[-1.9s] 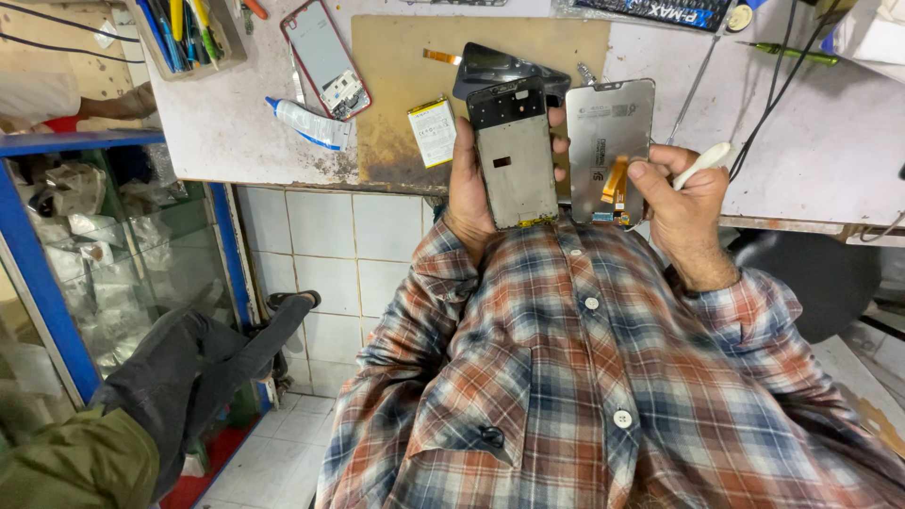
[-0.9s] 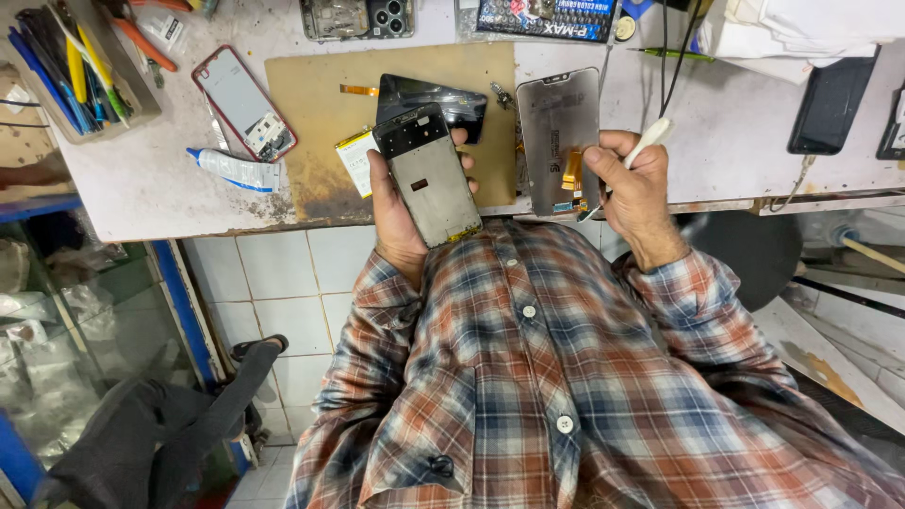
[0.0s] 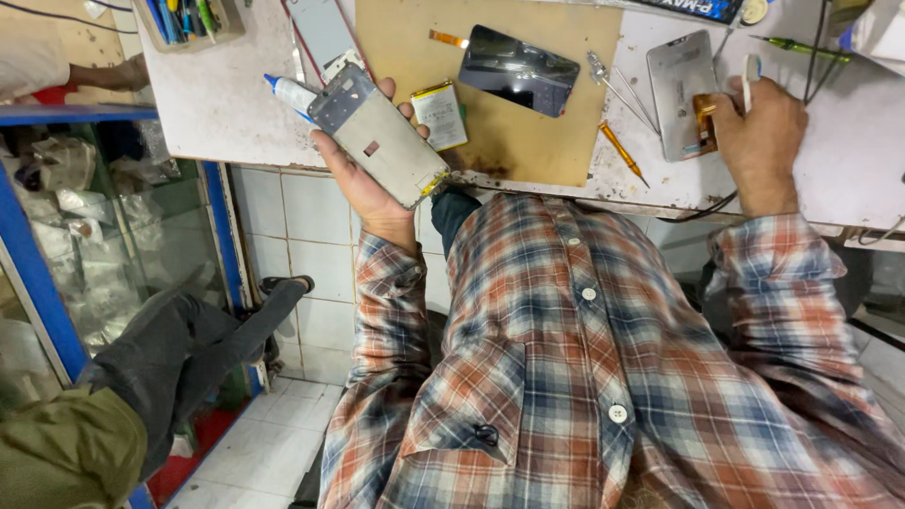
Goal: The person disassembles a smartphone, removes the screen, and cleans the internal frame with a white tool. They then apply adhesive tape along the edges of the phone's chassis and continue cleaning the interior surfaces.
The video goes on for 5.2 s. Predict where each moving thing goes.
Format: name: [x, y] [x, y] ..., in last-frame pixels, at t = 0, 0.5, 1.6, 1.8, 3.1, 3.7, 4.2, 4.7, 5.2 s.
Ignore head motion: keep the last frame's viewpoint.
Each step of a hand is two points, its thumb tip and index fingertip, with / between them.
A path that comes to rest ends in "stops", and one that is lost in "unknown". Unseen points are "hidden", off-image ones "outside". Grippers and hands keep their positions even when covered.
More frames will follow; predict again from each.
gray and black phone chassis: [379, 139] [376, 152] [420, 132] [421, 133] [420, 150] [430, 163] [458, 150] [469, 136] [471, 129]
black phone screen with silver back: [518, 71] [503, 68] [591, 78] [592, 80] [552, 67] [549, 71] [535, 68] stops
white and blue toothbrush: [749, 85] [540, 82] [591, 167] [590, 166] [605, 69] [587, 51] [519, 94] [489, 125] [484, 127]
left hand: [311, 133]/[354, 80] [310, 151]/[355, 99] [354, 124]/[416, 81] [356, 122]/[416, 79] [356, 137]/[421, 98] [359, 149]/[440, 109] [387, 137]/[461, 93] [419, 127]/[466, 98] [424, 124]/[474, 98]
right hand: [720, 102]/[730, 95] [521, 111]/[531, 47] [650, 62]/[582, 52] [649, 53]/[577, 49] [561, 84]/[563, 62] [564, 72]/[587, 43] [513, 102]/[495, 75] [459, 123]/[452, 104] [452, 133]/[442, 115]

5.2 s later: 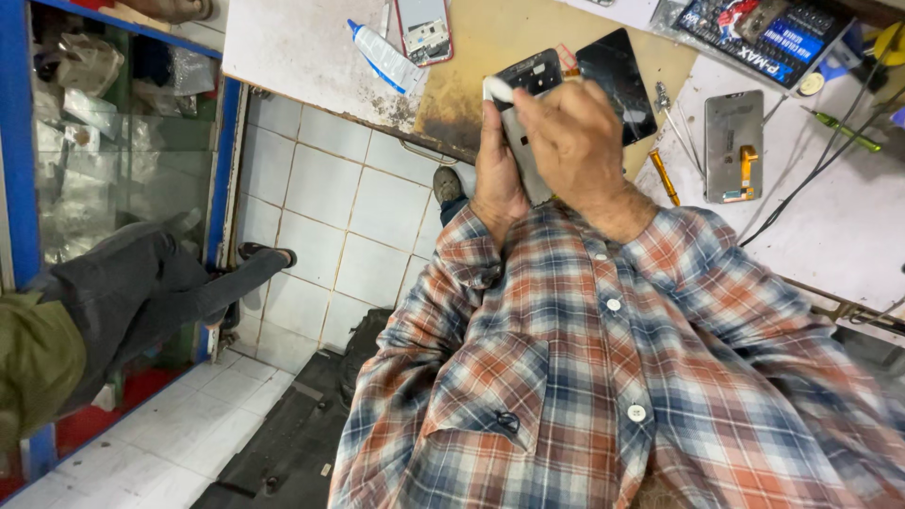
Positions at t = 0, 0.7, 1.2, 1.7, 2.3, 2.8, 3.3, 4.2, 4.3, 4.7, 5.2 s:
gray and black phone chassis: [526, 127] [510, 107] [478, 62] [468, 71] [467, 74] [467, 84] [457, 104] [483, 115] [484, 124] [521, 157] [532, 184]
white and blue toothbrush: [554, 122] [548, 143] [555, 138] [567, 155] [584, 144] [578, 132] outside [583, 140] [591, 121] [615, 154] [640, 150]
left hand: [483, 112]/[536, 99] [446, 81]/[517, 55] [403, 53]/[476, 22] [393, 58]/[474, 21] [393, 58]/[462, 7] [400, 74]/[459, 27] [400, 92]/[446, 52] [424, 89]/[500, 68] [428, 91]/[505, 72] [469, 112]/[548, 110] [485, 134]/[563, 134]
right hand: [521, 121]/[517, 101] [522, 146]/[517, 129] [524, 151]/[513, 134] [541, 148]/[530, 134] [552, 147]/[542, 131] [553, 147]/[542, 130] [633, 25]/[635, 1] [563, 161]/[548, 157] [566, 158]/[553, 154] [575, 160]/[550, 152] [610, 146]/[581, 149]

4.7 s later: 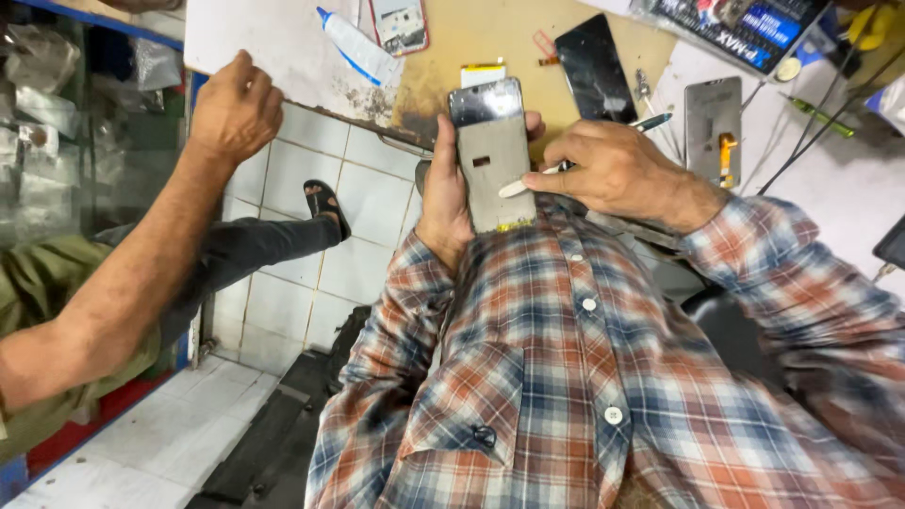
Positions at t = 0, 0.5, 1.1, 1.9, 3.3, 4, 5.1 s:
gray and black phone chassis: [493, 156] [505, 184] [510, 190] [507, 170] [431, 151] [395, 136] [431, 145]
white and blue toothbrush: [580, 157] [601, 147] [609, 142] [581, 129] [632, 36] stops
left hand: [437, 111]/[519, 106] [454, 134]/[535, 131] [462, 137]/[537, 143] [453, 130]/[533, 127] [367, 106]/[443, 90] [312, 97]/[369, 48] [374, 101]/[419, 65]
right hand: [547, 159]/[521, 152] [584, 142]/[553, 147] [590, 142]/[562, 138] [552, 121]/[541, 101] outside unknown

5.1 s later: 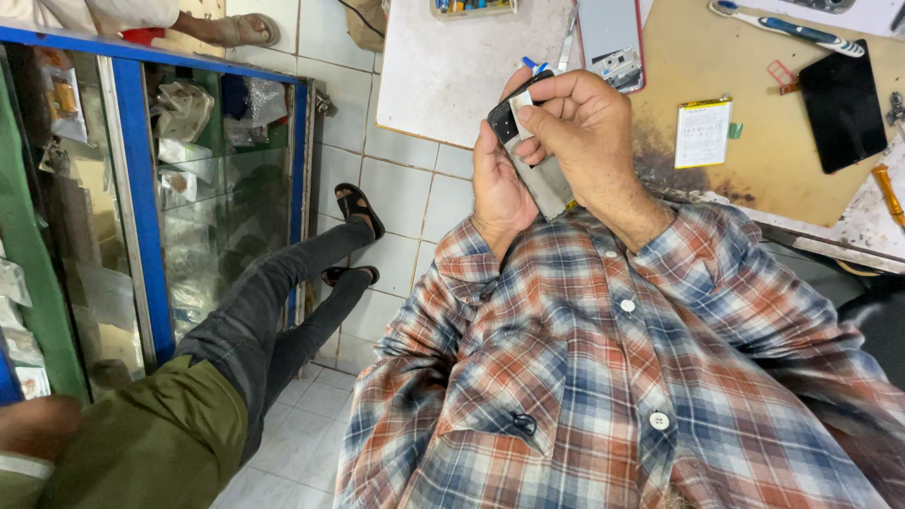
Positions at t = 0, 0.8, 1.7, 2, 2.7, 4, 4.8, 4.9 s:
gray and black phone chassis: [534, 153] [541, 155] [546, 154] [552, 145] [594, 140] [614, 118] [624, 138] [622, 140]
small silver razor blade: [522, 112] [527, 115] [532, 114] [542, 101] [590, 94] [608, 73] [619, 73] [616, 74]
left hand: [481, 116]/[523, 76] [491, 115]/[532, 76] [501, 110]/[542, 73] [503, 101]/[550, 66] [548, 92]/[597, 56] [566, 67]/[622, 33] [583, 69]/[643, 55] [582, 77]/[635, 61]
right hand: [526, 111]/[531, 96] [531, 113]/[535, 99] [538, 110]/[546, 103] [548, 100]/[556, 93] [597, 89]/[605, 82] [616, 70]/[621, 63] stops

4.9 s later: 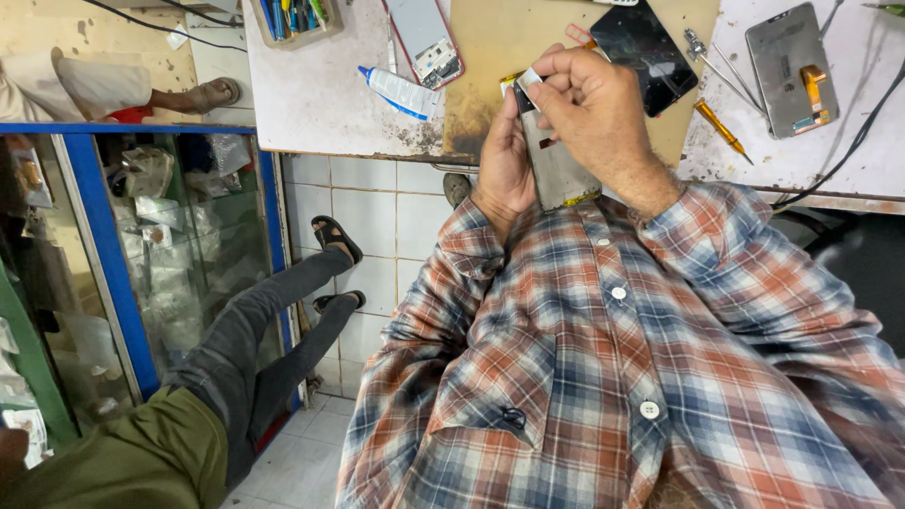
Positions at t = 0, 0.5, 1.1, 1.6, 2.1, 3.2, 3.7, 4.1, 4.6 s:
small silver razor blade: [530, 85] [531, 89] [532, 93] [537, 108] [540, 118] [539, 139] [543, 120] [542, 121] [540, 129]
left hand: [506, 90]/[554, 70] [506, 97]/[546, 90] [508, 100]/[548, 92] [516, 113]/[557, 106] [522, 109]/[566, 87] [519, 99]/[564, 80] [523, 97]/[568, 78] [522, 94]/[567, 75] [512, 75]/[565, 48]
right hand: [533, 85]/[537, 73] [534, 88]/[536, 74] [535, 92]/[537, 78] [541, 109]/[541, 96] [544, 119]/[543, 108] [543, 140]/[543, 127] [545, 126]/[547, 114] stops

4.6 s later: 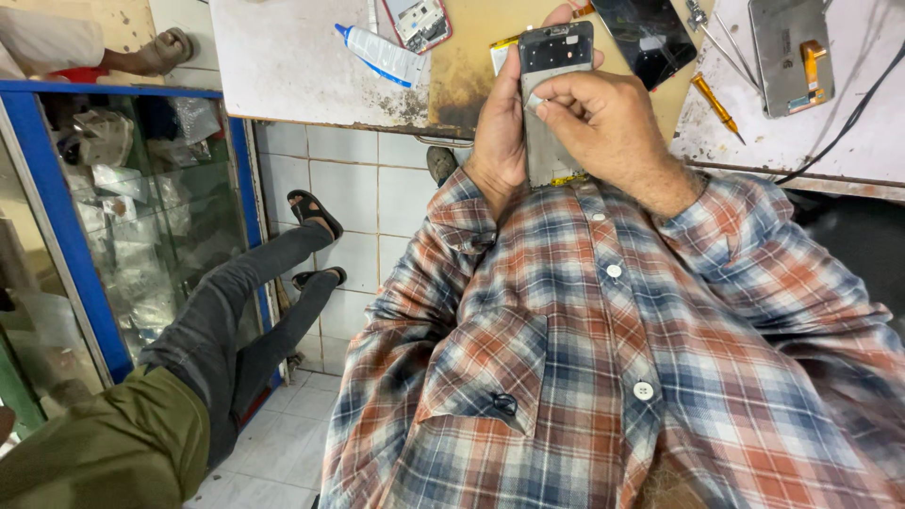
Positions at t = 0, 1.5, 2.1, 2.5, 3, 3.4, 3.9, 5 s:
gray and black phone chassis: [557, 105] [560, 72] [562, 72] [559, 67] [549, 54] [561, 69] stops
small silver razor blade: [534, 103] [542, 82] [541, 83] [539, 89] [552, 82] [539, 55] stops
left hand: [506, 44]/[562, 16] [499, 7]/outside [500, 5]/outside [497, 3]/outside outside [498, 10]/outside [498, 9]/outside [500, 12]/outside
right hand: [539, 104]/[541, 88] [547, 84]/[547, 72] [547, 81]/[547, 66] [546, 89]/[546, 73] [555, 83]/[556, 67] [547, 61]/[548, 38] stops

